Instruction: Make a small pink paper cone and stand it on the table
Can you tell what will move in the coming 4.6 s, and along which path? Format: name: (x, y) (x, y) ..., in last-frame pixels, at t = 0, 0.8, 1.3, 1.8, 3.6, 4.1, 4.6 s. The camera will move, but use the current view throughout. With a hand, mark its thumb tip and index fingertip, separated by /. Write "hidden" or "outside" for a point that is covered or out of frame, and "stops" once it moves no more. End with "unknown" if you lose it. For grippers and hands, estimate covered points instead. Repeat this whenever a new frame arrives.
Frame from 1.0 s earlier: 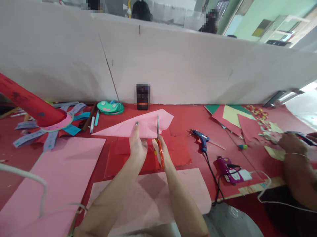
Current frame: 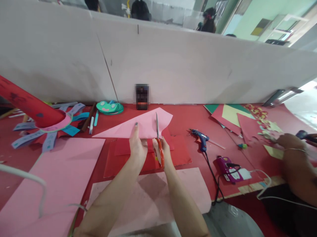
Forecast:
pink paper cone: (135, 126) (136, 126) (141, 127) (145, 128) (146, 129) stops
red and yellow scissors: (158, 139) (159, 138) (163, 138) (166, 137) hidden hidden (168, 137)
left hand: (138, 123)/(139, 122) (138, 123)/(139, 122) (143, 125)/(143, 124) (148, 126)/(147, 126) (148, 127)/(148, 127) (150, 128)/(150, 128) (150, 129)/(150, 129)

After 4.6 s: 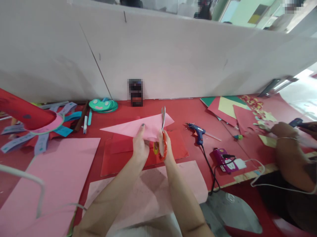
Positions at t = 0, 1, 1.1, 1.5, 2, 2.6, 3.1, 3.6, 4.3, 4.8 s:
pink paper cone: (142, 126) (134, 121) (135, 122) (129, 141) (129, 138) (129, 138) (129, 138) (129, 140) (142, 128) (142, 128)
red and yellow scissors: (163, 133) (164, 131) (164, 131) (160, 128) (165, 126) (185, 127) (175, 127) (171, 127) (156, 132) (155, 132)
triangular pink paper scrap: hidden (167, 146) (167, 146) (167, 146) (176, 145) (172, 111) (183, 111) stops
left hand: (144, 125)/(145, 125) (136, 118)/(135, 118) (137, 120)/(136, 119) (132, 130)/(122, 121) (158, 144)/(160, 139) (158, 116)/(162, 112) (125, 127)/(128, 127) (120, 145)/(124, 147) (138, 136)/(137, 133) (136, 138)/(135, 134)
right hand: (159, 131)/(156, 135) (159, 132)/(162, 126) (160, 131)/(163, 126) (159, 133)/(162, 126) (164, 133)/(167, 125) (179, 128)/(188, 123) (170, 129)/(177, 123) (166, 130)/(172, 123) (150, 133)/(155, 126) (148, 135)/(152, 126)

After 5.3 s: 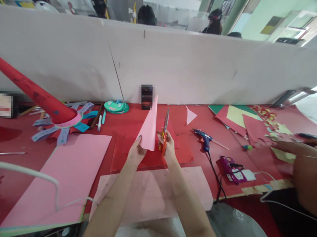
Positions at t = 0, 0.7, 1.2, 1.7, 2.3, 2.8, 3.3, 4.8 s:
pink paper cone: (149, 128) (150, 128) (156, 128) (151, 132) (148, 134) (142, 133) (143, 135) (129, 115)
red and yellow scissors: (164, 134) (160, 136) (165, 134) (161, 136) (158, 137) (159, 137) (159, 137) (154, 140)
left hand: (141, 136)/(142, 133) (146, 137)/(147, 136) (136, 133)/(137, 139) (147, 136)/(147, 134) (151, 141)/(148, 134) (145, 135)/(143, 134) (148, 141)/(147, 138) (137, 112)/(135, 112)
right hand: (158, 135)/(162, 128) (154, 138)/(158, 131) (159, 135)/(161, 132) (156, 136)/(157, 132) (152, 141)/(157, 133) (152, 141)/(157, 133) (153, 142)/(156, 133) (147, 142)/(148, 136)

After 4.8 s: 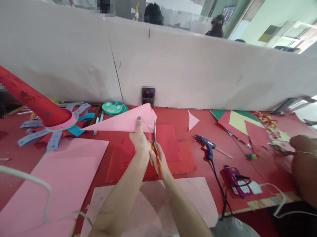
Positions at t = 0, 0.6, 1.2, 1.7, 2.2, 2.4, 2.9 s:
pink paper cone: (130, 120) (129, 120) (128, 120) (133, 121) (141, 123) stops
red and yellow scissors: (156, 147) (155, 147) (155, 147) (157, 147) (164, 144) stops
left hand: (139, 117)/(136, 116) (138, 116)/(136, 115) (137, 117)/(134, 115) (141, 118)/(139, 117) (153, 121)/(151, 122) stops

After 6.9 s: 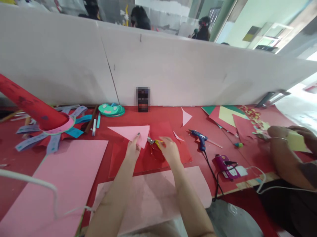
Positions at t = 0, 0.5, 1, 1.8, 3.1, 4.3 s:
pink paper cone: (135, 134) (131, 133) (132, 133) (145, 135) (145, 132) (155, 132)
thin pink paper scrap: (178, 137) (178, 133) (179, 111) stops
left hand: (138, 134)/(137, 131) (137, 133)/(136, 132) (138, 133)/(136, 132) (152, 137)/(150, 136) (151, 126)/(150, 126) (157, 134)/(157, 129)
right hand: (162, 141)/(159, 136) (182, 137)/(180, 139) (176, 114)/(179, 113) (160, 134)/(159, 137) (155, 138)/(155, 134) (162, 134)/(162, 134)

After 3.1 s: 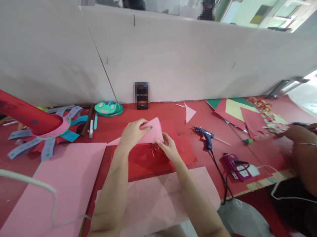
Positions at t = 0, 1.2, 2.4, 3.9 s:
pink paper cone: (145, 133) (156, 133) (150, 132) (131, 129)
red and yellow scissors: (156, 147) (156, 147) (156, 147) (172, 136)
left hand: (152, 127)/(150, 127) (158, 136)/(158, 129) (152, 130)/(150, 128) (134, 125)/(132, 125)
right hand: (156, 139)/(157, 135) (164, 135)/(164, 135) (166, 132)/(164, 135) (166, 135)/(169, 138)

